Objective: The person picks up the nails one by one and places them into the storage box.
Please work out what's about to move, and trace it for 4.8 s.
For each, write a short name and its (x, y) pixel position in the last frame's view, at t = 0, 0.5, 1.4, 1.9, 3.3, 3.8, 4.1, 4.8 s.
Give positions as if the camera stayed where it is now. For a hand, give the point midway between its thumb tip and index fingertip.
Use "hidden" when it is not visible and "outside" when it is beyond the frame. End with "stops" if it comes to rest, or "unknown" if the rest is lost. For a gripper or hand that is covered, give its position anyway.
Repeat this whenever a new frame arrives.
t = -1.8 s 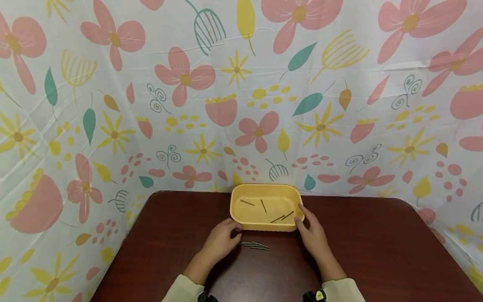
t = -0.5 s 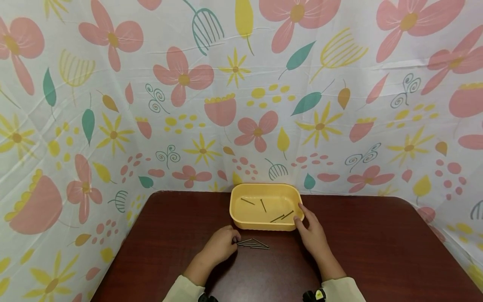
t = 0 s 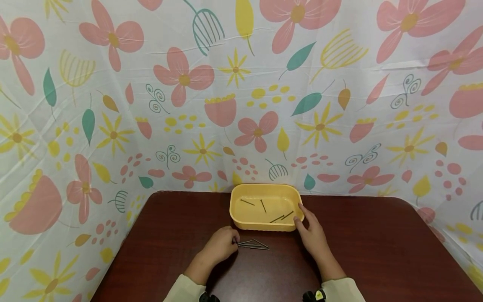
metal nail: (244, 242) (243, 242) (242, 240) (243, 237) (247, 214) (248, 207) (249, 204) (253, 219)
left hand: (243, 246) (243, 247) (242, 245) (244, 241) (249, 219) (251, 211) (252, 210) (254, 201)

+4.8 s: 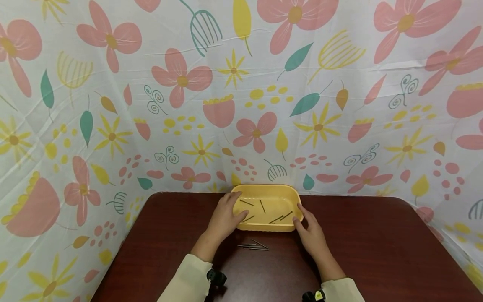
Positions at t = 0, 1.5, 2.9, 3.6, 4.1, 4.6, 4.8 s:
metal nail: (258, 243) (258, 243) (258, 243) (259, 246) (259, 250) stops
left hand: (253, 202) (260, 222) (268, 240) (266, 248) (265, 252) stops

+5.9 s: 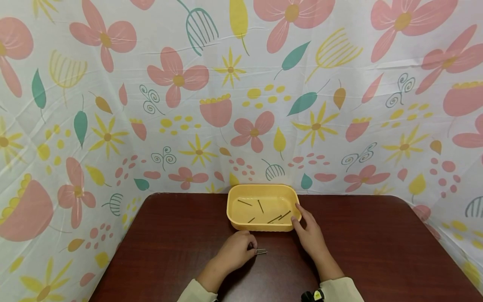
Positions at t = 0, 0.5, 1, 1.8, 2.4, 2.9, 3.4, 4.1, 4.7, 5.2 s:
metal nail: (259, 250) (258, 243) (254, 233) (250, 218) (248, 208) (246, 203) (243, 206) (238, 211) stops
left hand: (263, 251) (262, 245) (259, 235) (255, 221) (254, 211) (252, 206) (251, 197) (252, 201) (252, 210) (250, 221)

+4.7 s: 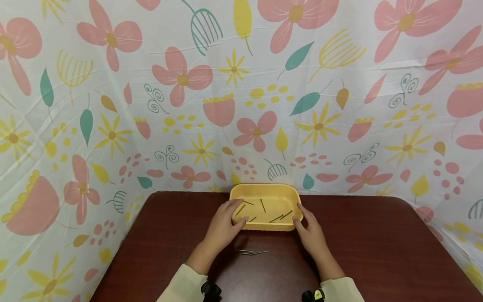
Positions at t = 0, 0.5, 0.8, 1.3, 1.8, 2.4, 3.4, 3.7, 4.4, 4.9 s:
metal nail: (244, 251) (244, 251) (244, 251) (244, 251) (244, 251) (246, 250) (246, 248) (247, 247) (246, 243) (246, 239)
left hand: (254, 210) (252, 220) (251, 229) (250, 243) (246, 248) (246, 249) (246, 249) (246, 249) (246, 245) (246, 242)

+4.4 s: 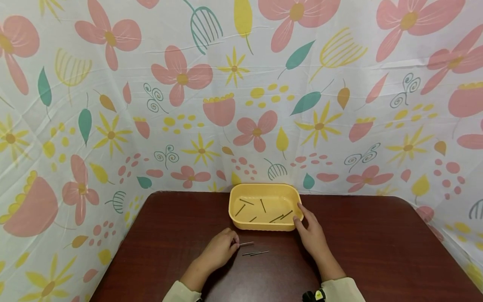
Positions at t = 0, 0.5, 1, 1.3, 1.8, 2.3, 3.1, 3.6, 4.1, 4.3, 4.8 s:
metal nail: (246, 243) (246, 239) (246, 232) (245, 224) (246, 214) (248, 208) (248, 204) (251, 218) stops
left hand: (246, 245) (246, 242) (246, 235) (247, 228) (248, 218) (250, 213) (251, 208) (253, 203) (254, 208) (255, 211) (255, 220)

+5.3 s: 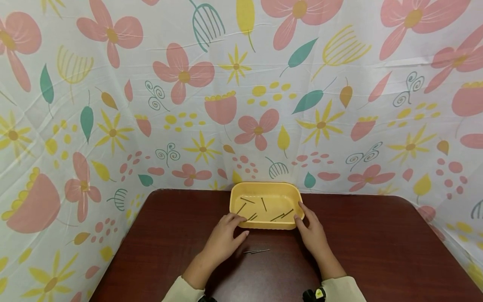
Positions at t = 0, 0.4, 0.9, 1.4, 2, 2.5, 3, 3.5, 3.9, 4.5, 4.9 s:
metal nail: (251, 252) (251, 252) (251, 252) (251, 252) (252, 252) (254, 252) (254, 252) (253, 249) (253, 246) (253, 239) (253, 234)
left hand: (255, 226) (256, 232) (258, 249) (253, 253) (253, 254) (253, 254) (252, 253) (253, 251) (253, 248) (253, 243) (253, 237)

